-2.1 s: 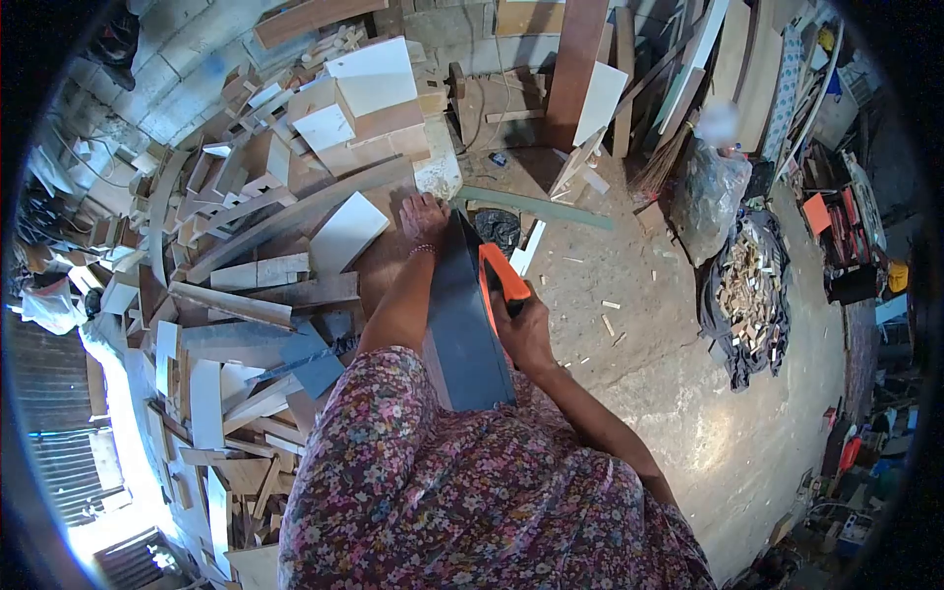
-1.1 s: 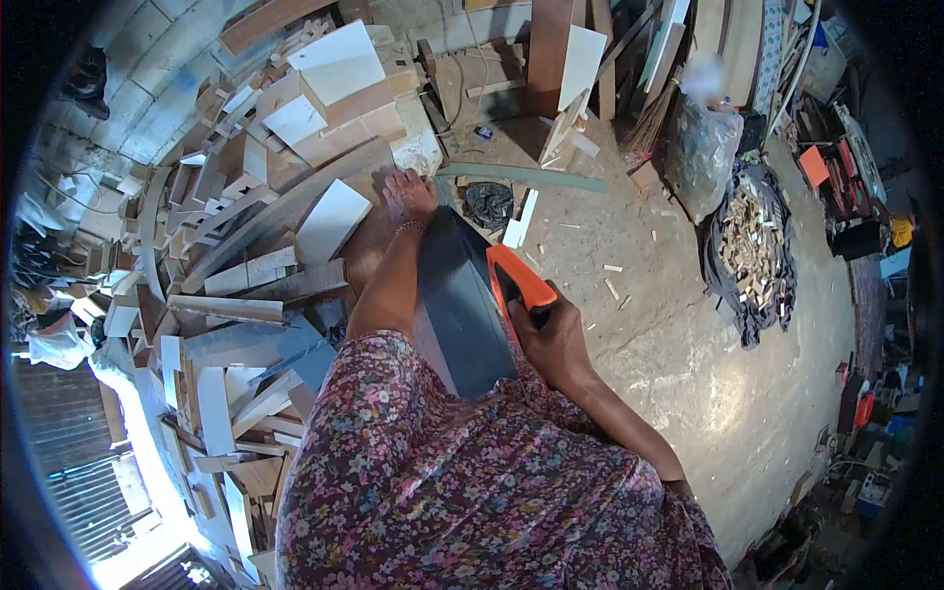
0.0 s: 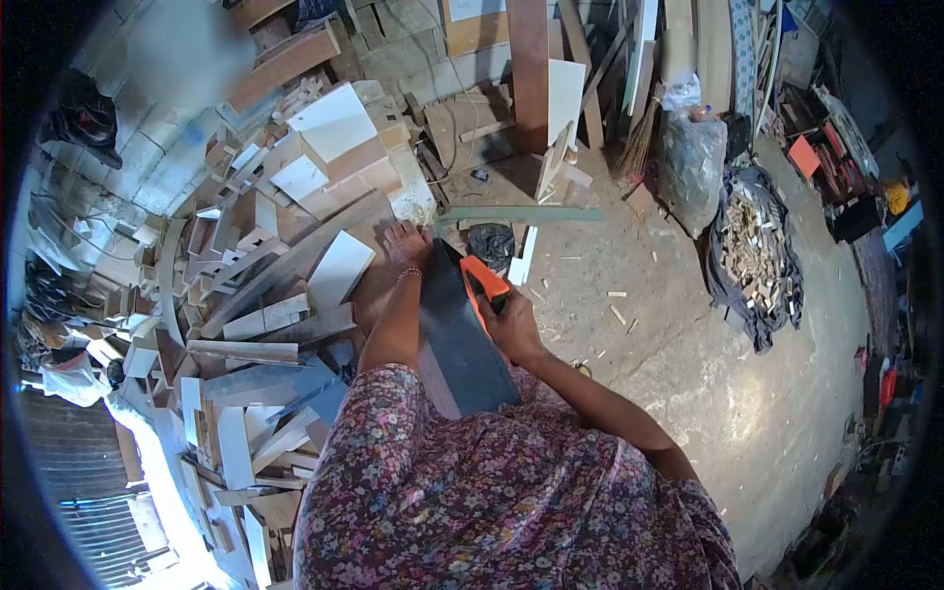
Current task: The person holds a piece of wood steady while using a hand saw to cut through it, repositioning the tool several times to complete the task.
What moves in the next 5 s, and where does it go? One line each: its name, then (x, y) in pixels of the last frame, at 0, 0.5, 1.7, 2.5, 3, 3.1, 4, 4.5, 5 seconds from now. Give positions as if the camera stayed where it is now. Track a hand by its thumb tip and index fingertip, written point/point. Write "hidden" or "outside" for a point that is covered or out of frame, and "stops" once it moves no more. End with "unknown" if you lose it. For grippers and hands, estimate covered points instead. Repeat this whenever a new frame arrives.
hand saw with orange handle: (472, 270) (478, 274) (474, 278) (474, 288) (489, 302) (482, 295) (467, 280) (469, 271) (466, 272)
right hand: (481, 297)/(491, 291) (489, 312)/(500, 304) (481, 302)/(486, 313) (477, 323)/(486, 316) (497, 348)/(504, 341) (487, 339)/(493, 333) (471, 318)/(477, 313) (473, 305)/(481, 298) (469, 311)/(476, 306)

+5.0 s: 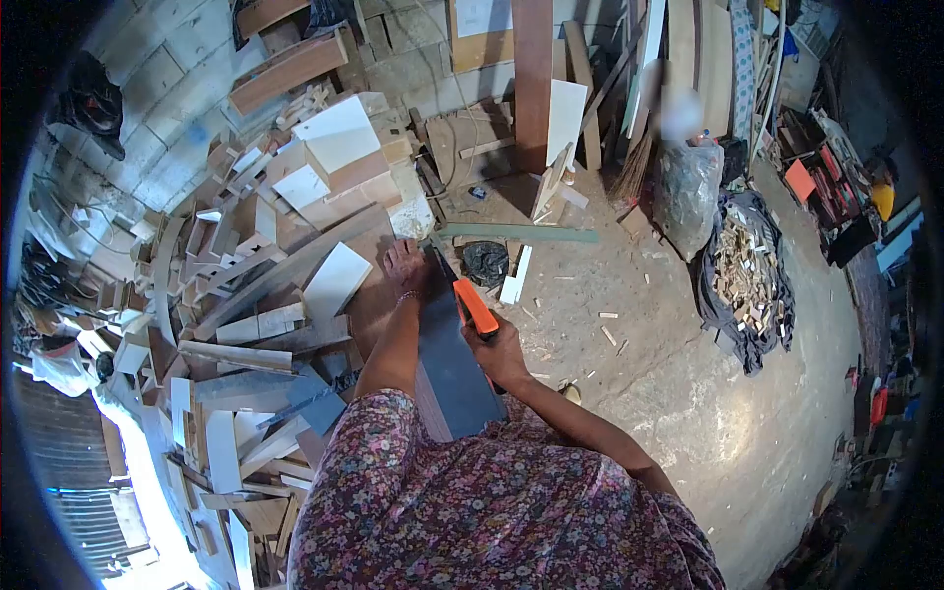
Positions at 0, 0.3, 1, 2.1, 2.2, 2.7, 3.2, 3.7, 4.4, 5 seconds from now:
hand saw with orange handle: (463, 291) (468, 290) (482, 302) (473, 297) (476, 298) (483, 318) (459, 289) (480, 305) (465, 283) (477, 287)
right hand: (464, 329)/(472, 324) (469, 328)/(476, 323) (489, 334)/(493, 327) (476, 334)/(483, 327) (478, 334)/(485, 327) (486, 358)/(491, 350) (459, 323)/(464, 319) (484, 339)/(488, 336) (459, 307)/(473, 304) (480, 328)/(492, 324)

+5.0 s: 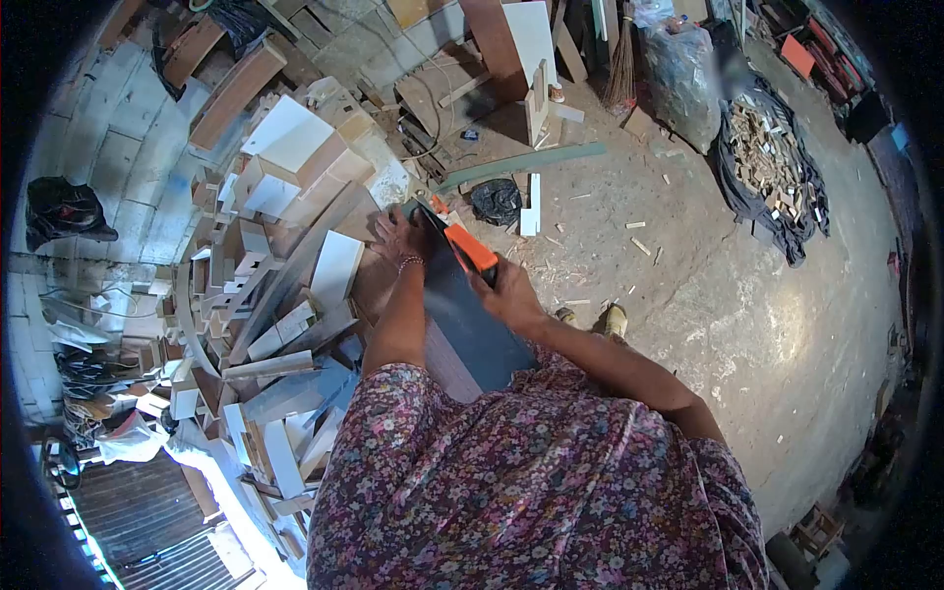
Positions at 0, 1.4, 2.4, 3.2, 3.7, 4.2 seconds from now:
hand saw with orange handle: (456, 236) (449, 233) (445, 241) (456, 245) (471, 266) (452, 244)
right hand: (469, 278)/(484, 270) (457, 262)/(467, 255) (452, 268)/(471, 268) (474, 270)/(484, 284) (492, 300)/(504, 316) (467, 280)/(477, 281)

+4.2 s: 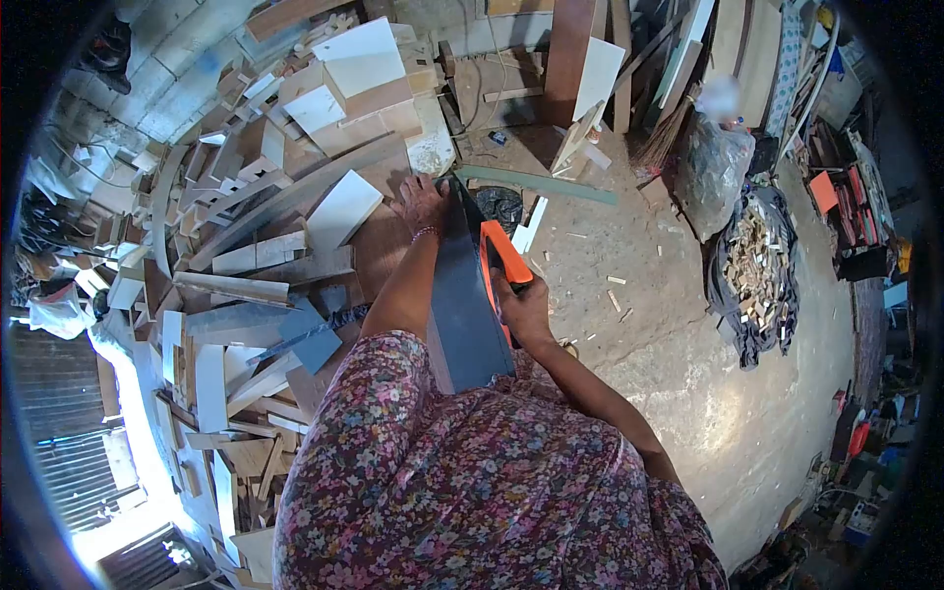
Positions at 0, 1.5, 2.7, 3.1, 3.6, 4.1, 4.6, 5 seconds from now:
hand saw with orange handle: (490, 235) (499, 242) (496, 221) (497, 228) (491, 232) (495, 230) (503, 238) (501, 256)
right hand: (493, 274)/(498, 278) (499, 282)/(506, 275) (491, 240)/(502, 243) (498, 260)/(506, 259) (489, 261)/(499, 263) (496, 256)/(504, 257) (505, 269)/(512, 267) (503, 290)/(512, 286)

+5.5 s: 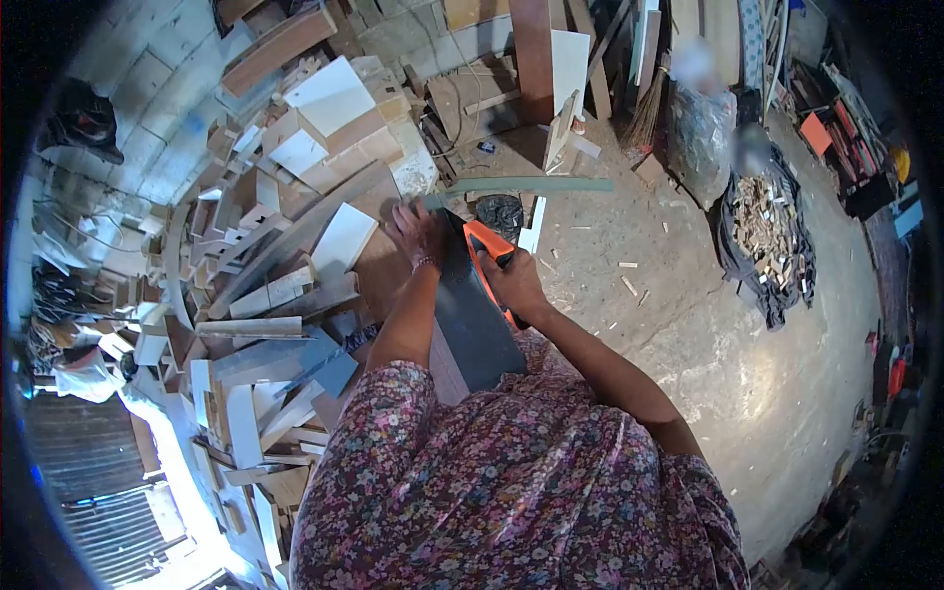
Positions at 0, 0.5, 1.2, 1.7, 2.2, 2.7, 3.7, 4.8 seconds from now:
right hand: (482, 253)/(493, 255) (474, 265)/(480, 267) (478, 271)/(484, 273) (486, 275)/(495, 286) (479, 269)/(483, 271) (470, 243)/(479, 253) (479, 248)/(487, 249) (463, 252)/(477, 257)

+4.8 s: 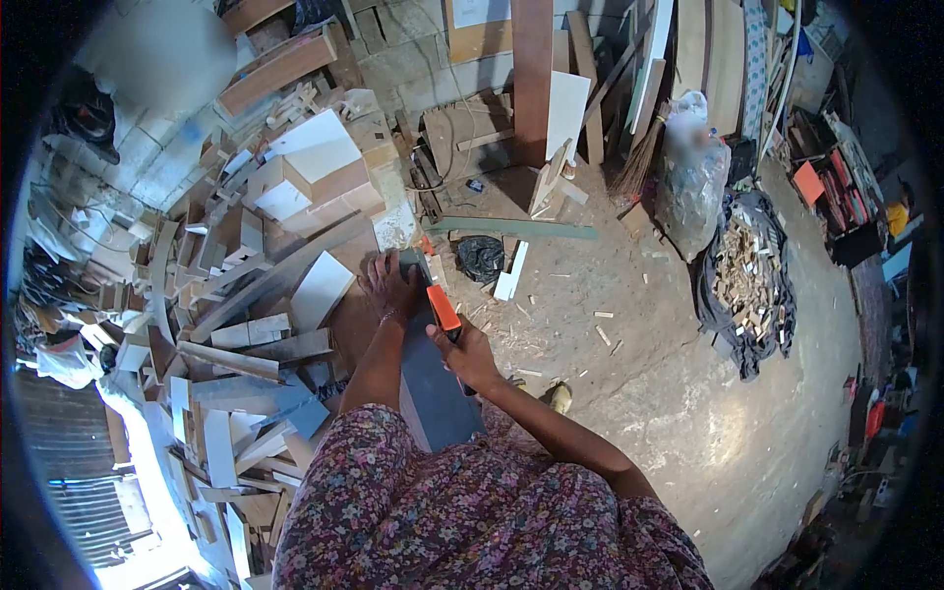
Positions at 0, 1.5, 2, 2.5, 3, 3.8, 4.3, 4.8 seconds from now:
hand saw with orange handle: (437, 296) (442, 334) (437, 315) (434, 306) (429, 315) (430, 307) (429, 297) (431, 298)
left hand: (413, 270)/(393, 249) (412, 301)/(395, 281) (409, 284)/(393, 266) (408, 279)/(391, 259) (399, 279)/(382, 275) (402, 277)/(386, 262) stops
right hand: (430, 330)/(444, 332) (433, 364)/(451, 363) (430, 337)/(443, 338) (428, 326)/(441, 326) (416, 340)/(432, 339) (421, 336)/(442, 327) (421, 319)/(440, 320) (424, 317)/(442, 317)

